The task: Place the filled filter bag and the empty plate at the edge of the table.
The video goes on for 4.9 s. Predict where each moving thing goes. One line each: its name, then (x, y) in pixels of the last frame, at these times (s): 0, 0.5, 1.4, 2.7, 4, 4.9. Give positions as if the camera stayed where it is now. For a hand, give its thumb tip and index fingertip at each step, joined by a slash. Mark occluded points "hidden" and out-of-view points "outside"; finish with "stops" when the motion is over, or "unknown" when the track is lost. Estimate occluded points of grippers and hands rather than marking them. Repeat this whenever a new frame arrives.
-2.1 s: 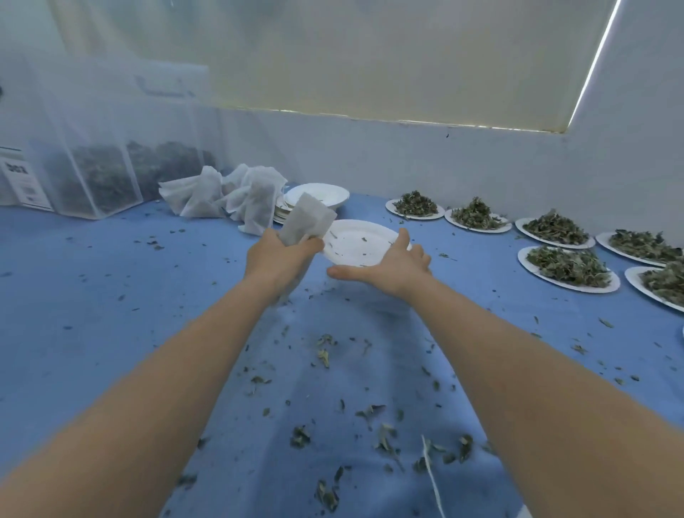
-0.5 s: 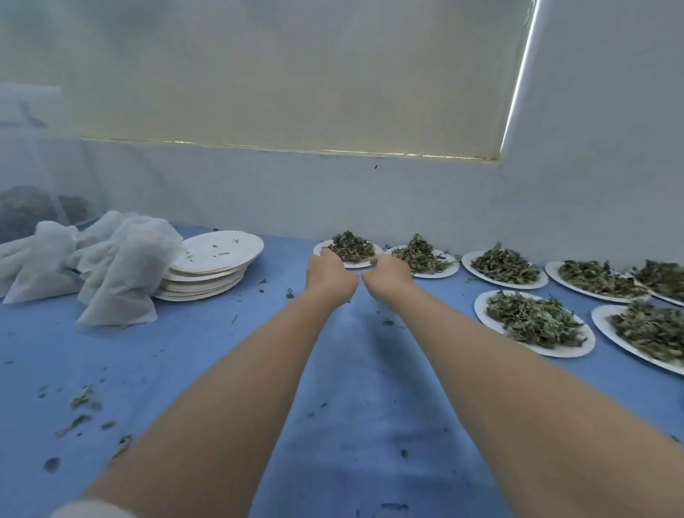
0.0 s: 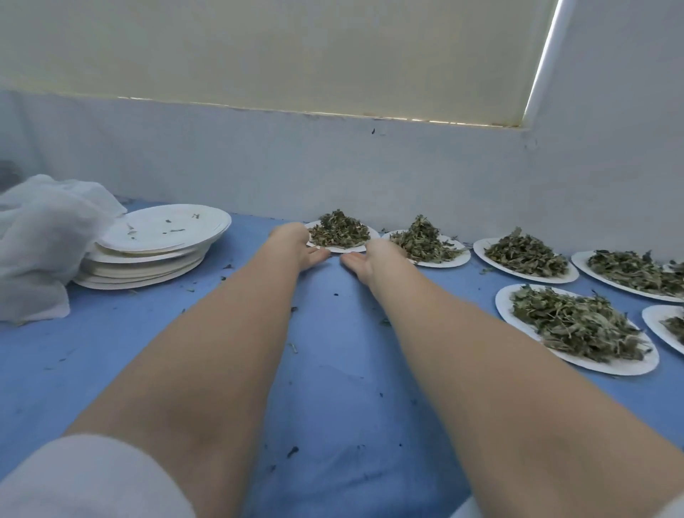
white paper plate: (337, 236) (337, 234) (296, 318) outside stops
heap of dried herbs: (337, 227) (337, 226) (297, 303) outside stops

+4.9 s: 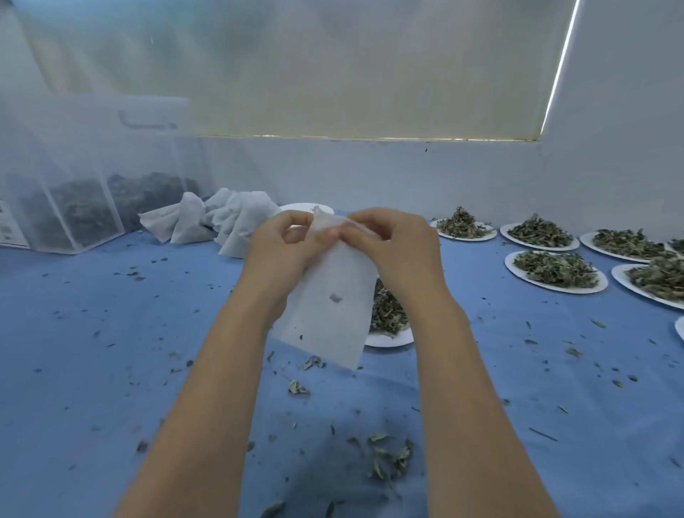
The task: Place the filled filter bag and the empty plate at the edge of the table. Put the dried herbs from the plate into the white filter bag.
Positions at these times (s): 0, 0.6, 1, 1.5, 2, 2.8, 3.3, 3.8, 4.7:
white filter bag: (329, 294) (330, 301) (325, 281) (325, 270) (334, 278) (302, 298) (309, 303) (318, 286) (331, 292)
left hand: (338, 228)/(327, 225) (335, 227)/(332, 220) (352, 222)/(361, 223) (352, 228)/(361, 229) (348, 278)/(371, 243) (336, 312)/(329, 265) (338, 314)/(336, 273) (354, 295)/(348, 261) (365, 297)/(356, 272)
right hand: (336, 220)/(339, 223) (351, 242)/(354, 253) (339, 249)/(372, 269) (336, 257)/(321, 270) (363, 255)/(340, 258) (360, 298)/(367, 278) (380, 284)/(376, 283) (373, 266)/(367, 262) (362, 275)/(353, 263)

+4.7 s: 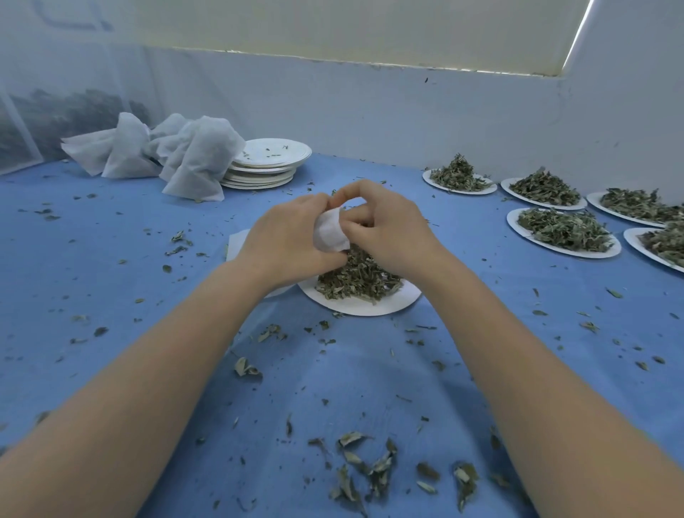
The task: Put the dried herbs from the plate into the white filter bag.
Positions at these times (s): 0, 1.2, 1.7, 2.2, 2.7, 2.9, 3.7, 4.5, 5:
white filter bag: (299, 244) (303, 244) (303, 243) (310, 246) (297, 214) (294, 217) (306, 230) (306, 228) (309, 238)
left hand: (343, 251)/(333, 220) (347, 253)/(335, 221) (347, 254)/(344, 216) (363, 263)/(357, 212) (305, 238)/(306, 196) (303, 240)/(303, 204) (316, 252)/(316, 211) (321, 251)/(317, 208) (318, 263)/(317, 218)
right hand: (341, 222)/(329, 206) (334, 233)/(318, 218) (336, 238)/(319, 232) (342, 251)/(346, 262) (358, 222)/(348, 219) (339, 270)/(351, 248) (356, 221)/(347, 218) (386, 278)/(369, 250) (383, 221)/(369, 219)

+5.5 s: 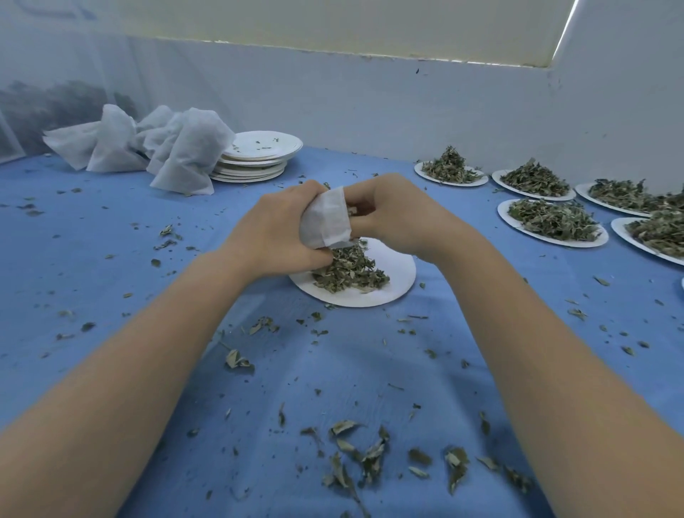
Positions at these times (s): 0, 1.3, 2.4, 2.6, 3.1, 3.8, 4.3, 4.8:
white filter bag: (310, 225) (296, 217) (309, 219) (311, 219) (307, 216) (290, 214) (302, 229) (304, 223)
left hand: (329, 253)/(328, 210) (313, 240)/(306, 198) (329, 245)/(326, 199) (333, 242)/(331, 198) (323, 235)/(323, 198) (295, 231)/(297, 192) (314, 250)/(320, 205) (327, 244)/(315, 216)
right hand: (336, 226)/(318, 222) (364, 267)/(354, 261) (371, 213)/(330, 196) (339, 218)/(320, 206) (330, 210)/(311, 200) (330, 248)/(323, 243) (335, 219)/(327, 214) (326, 218)/(316, 204)

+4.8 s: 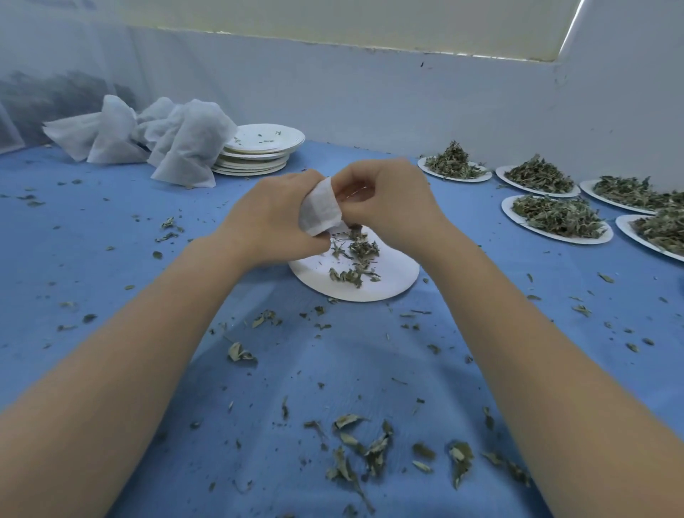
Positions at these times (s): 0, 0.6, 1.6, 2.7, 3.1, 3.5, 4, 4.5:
heap of dried herbs: (355, 260) (355, 260) (348, 254) (357, 271) (345, 260) (342, 237) (337, 218) (331, 197)
white filter bag: (307, 216) (300, 205) (291, 204) (296, 213) (295, 214) (295, 218) (305, 220) (293, 224)
left hand: (330, 238)/(318, 209) (322, 219)/(311, 195) (302, 214)/(299, 193) (309, 228)/(309, 202) (310, 231)/(309, 203) (311, 235)/(311, 202) (328, 237)/(316, 212) (336, 229)/(320, 209)
right hand: (330, 211)/(320, 197) (347, 203)/(330, 190) (366, 228)/(326, 217) (330, 245)/(339, 234) (326, 269)/(341, 259) (345, 232)/(353, 243) (326, 205)/(328, 218) (342, 197)/(310, 206)

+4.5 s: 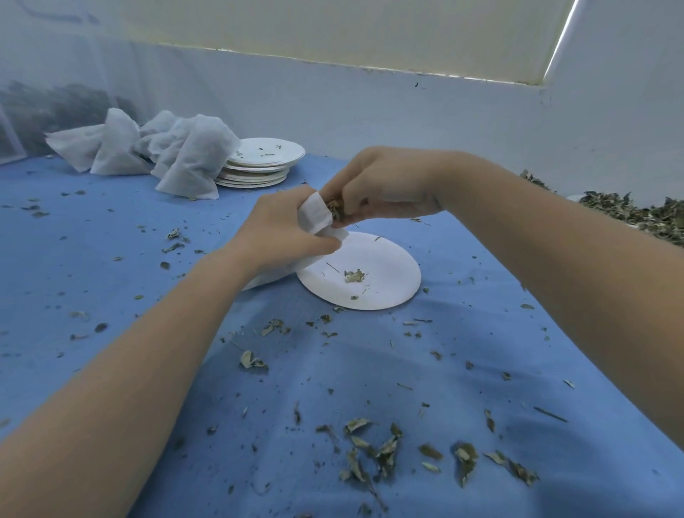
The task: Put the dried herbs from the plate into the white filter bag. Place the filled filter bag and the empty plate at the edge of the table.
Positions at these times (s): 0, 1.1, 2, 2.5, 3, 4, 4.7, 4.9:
white paper plate: (359, 271) (359, 271) (359, 271) (357, 270) (332, 201) (248, 147) (256, 148) (256, 148)
white filter bag: (299, 236) (308, 227) (318, 220) (301, 222) (256, 177) (183, 151) (185, 167) (185, 167)
left hand: (340, 241)/(325, 222) (355, 237)/(341, 201) (333, 261)/(329, 211) (301, 250)/(292, 218) (270, 202)/(235, 177) (179, 166)/(144, 141) (368, 168)/(356, 155) (486, 201)/(474, 198)
right hand: (347, 211)/(316, 219) (333, 216)/(309, 219) (348, 221)/(322, 205) (342, 316)/(386, 236) (307, 230)/(381, 172) (227, 155)/(259, 134) (368, 140)/(386, 126) (490, 181)/(497, 170)

